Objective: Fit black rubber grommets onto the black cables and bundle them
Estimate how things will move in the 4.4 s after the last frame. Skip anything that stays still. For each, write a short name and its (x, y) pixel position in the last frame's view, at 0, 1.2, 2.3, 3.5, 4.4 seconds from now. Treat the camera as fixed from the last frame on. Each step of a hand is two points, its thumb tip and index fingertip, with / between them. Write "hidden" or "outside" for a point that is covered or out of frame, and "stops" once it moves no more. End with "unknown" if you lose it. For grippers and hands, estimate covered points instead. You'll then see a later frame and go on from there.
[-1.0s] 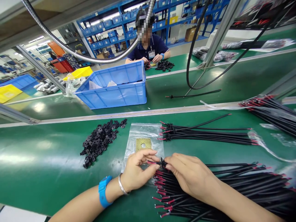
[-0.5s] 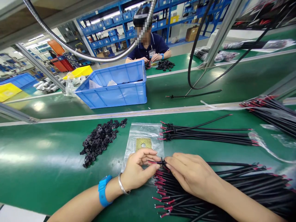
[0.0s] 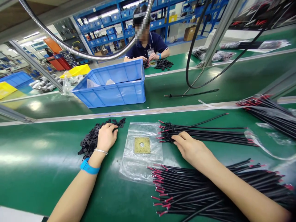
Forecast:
black cable with red wire ends: hidden (198, 163) (197, 160) (195, 167) (204, 171)
black rubber grommet: hidden (139, 142) (148, 148) (155, 157) (160, 167)
left hand: (116, 130)/(118, 128) (141, 143)/(141, 139) (147, 152)/(149, 152) (157, 166)/(152, 152) (164, 175)/(163, 163)
right hand: (177, 142)/(173, 139) (179, 156)/(183, 161) (174, 153)/(170, 153) (170, 162)/(167, 162) (166, 168)/(170, 178)

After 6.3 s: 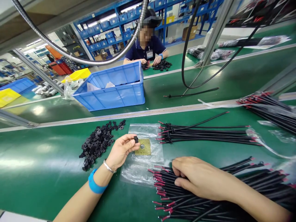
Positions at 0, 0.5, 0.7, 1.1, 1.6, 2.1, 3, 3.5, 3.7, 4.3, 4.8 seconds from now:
black cable with red wire ends: hidden (200, 168) (223, 169) (215, 161) (201, 160) (201, 160) (203, 172) (207, 168) (207, 168) stops
black rubber grommet: (136, 139) (140, 143) (141, 145) (145, 145) (147, 148) (150, 152) (159, 170) (161, 164) (161, 164) (162, 160) (160, 162)
left hand: (137, 141)/(136, 137) (141, 144)/(141, 138) (142, 145)/(141, 140) (144, 146)/(143, 146) (146, 149)/(147, 151) (149, 152)/(144, 154) (166, 180)/(163, 164) (156, 167)/(154, 155) (156, 167)/(155, 156) (154, 162)/(150, 151) (156, 165)/(152, 152)
right hand: (180, 180)/(182, 179) (178, 162)/(186, 169) (195, 156)/(196, 158) (188, 160)/(184, 157) (177, 156)/(171, 154) (175, 155)/(170, 155) (167, 170)/(166, 178) (168, 165)/(166, 168) (167, 166)/(165, 167) (169, 162)/(166, 162) (167, 165)/(164, 165)

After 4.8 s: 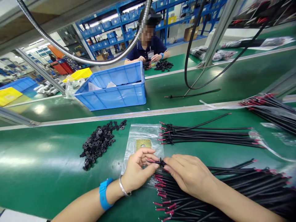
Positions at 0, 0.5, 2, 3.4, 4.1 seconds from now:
black cable with red wire ends: (208, 168) (207, 168) (208, 142) hidden hidden
black rubber grommet: (161, 163) (162, 164) (172, 140) hidden hidden
left hand: (157, 166)/(153, 152) (157, 168)/(154, 154) (113, 133)/(114, 133) (149, 156)/(155, 153) (150, 155)/(150, 151)
right hand: (168, 166)/(165, 165) (168, 166)/(167, 169) (181, 142)/(175, 139) (179, 179)/(181, 182) (180, 175)/(181, 181)

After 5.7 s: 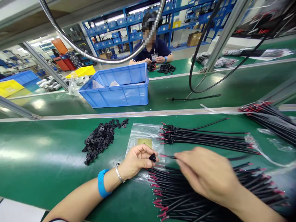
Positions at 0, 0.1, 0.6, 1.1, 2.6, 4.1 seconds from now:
black cable with red wire ends: (208, 160) (200, 161) (199, 161) (197, 165) (201, 163) hidden
black rubber grommet: (153, 158) (152, 158) (151, 156) (156, 163) (160, 162) hidden
left hand: (154, 165)/(151, 154) (153, 165)/(149, 154) (152, 163)/(148, 153) (161, 173)/(154, 158) (154, 166)/(156, 156) (113, 129)/(116, 127)
right hand: (178, 163)/(172, 161) (175, 163)/(169, 162) (172, 163)/(166, 160) (169, 167)/(164, 165) (167, 164)/(163, 166) (181, 151)/(176, 148)

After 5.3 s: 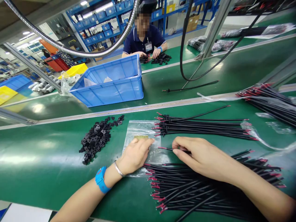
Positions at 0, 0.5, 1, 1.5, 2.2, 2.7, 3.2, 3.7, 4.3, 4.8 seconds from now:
black cable with red wire ends: (203, 156) (199, 159) (199, 160) (200, 161) (199, 162) (200, 162) (207, 152) (205, 137) hidden hidden
black rubber grommet: hidden (148, 147) (147, 146) (148, 148) (154, 158) (156, 159) (161, 150) (166, 136) hidden hidden
left hand: (146, 150)/(154, 143) (146, 146)/(138, 139) (143, 150)/(139, 147) (143, 153)/(143, 153) (156, 163)/(155, 156) (160, 165)/(159, 156) (148, 153)/(146, 136) (111, 129)/(111, 127) (110, 128)/(111, 125) (112, 129)/(114, 127)
right hand: (176, 148)/(178, 153) (165, 152)/(164, 154) (167, 154)/(167, 158) (167, 155)/(165, 156) (165, 162)/(163, 163) (165, 160)/(162, 163) (168, 149)/(166, 152) (172, 136)/(169, 136) (177, 162)/(179, 167) (219, 136)/(209, 139)

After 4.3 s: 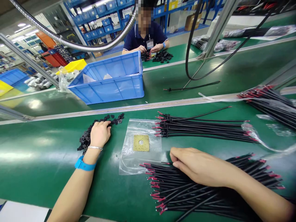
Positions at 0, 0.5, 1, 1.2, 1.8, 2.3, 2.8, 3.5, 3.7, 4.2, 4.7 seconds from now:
black cable with red wire ends: hidden (226, 155) (205, 151) (198, 150) (203, 150) (201, 153) (201, 156) (199, 160) (201, 159) (201, 155) (206, 137)
black rubber grommet: hidden hidden hidden (120, 129) (148, 142) (148, 143) (154, 151) (157, 161) (157, 158) (158, 155) (166, 137)
left hand: (109, 126)/(110, 123) (112, 127)/(113, 125) (114, 130)/(116, 127) (121, 131)/(121, 128) (144, 145)/(149, 141) (145, 145)/(141, 140) (154, 157)/(151, 144) (160, 164)/(159, 158) (161, 162)/(159, 155) (154, 158)/(157, 156) (145, 144)/(143, 134)
right hand: (178, 162)/(180, 166) (225, 137)/(213, 140) unknown

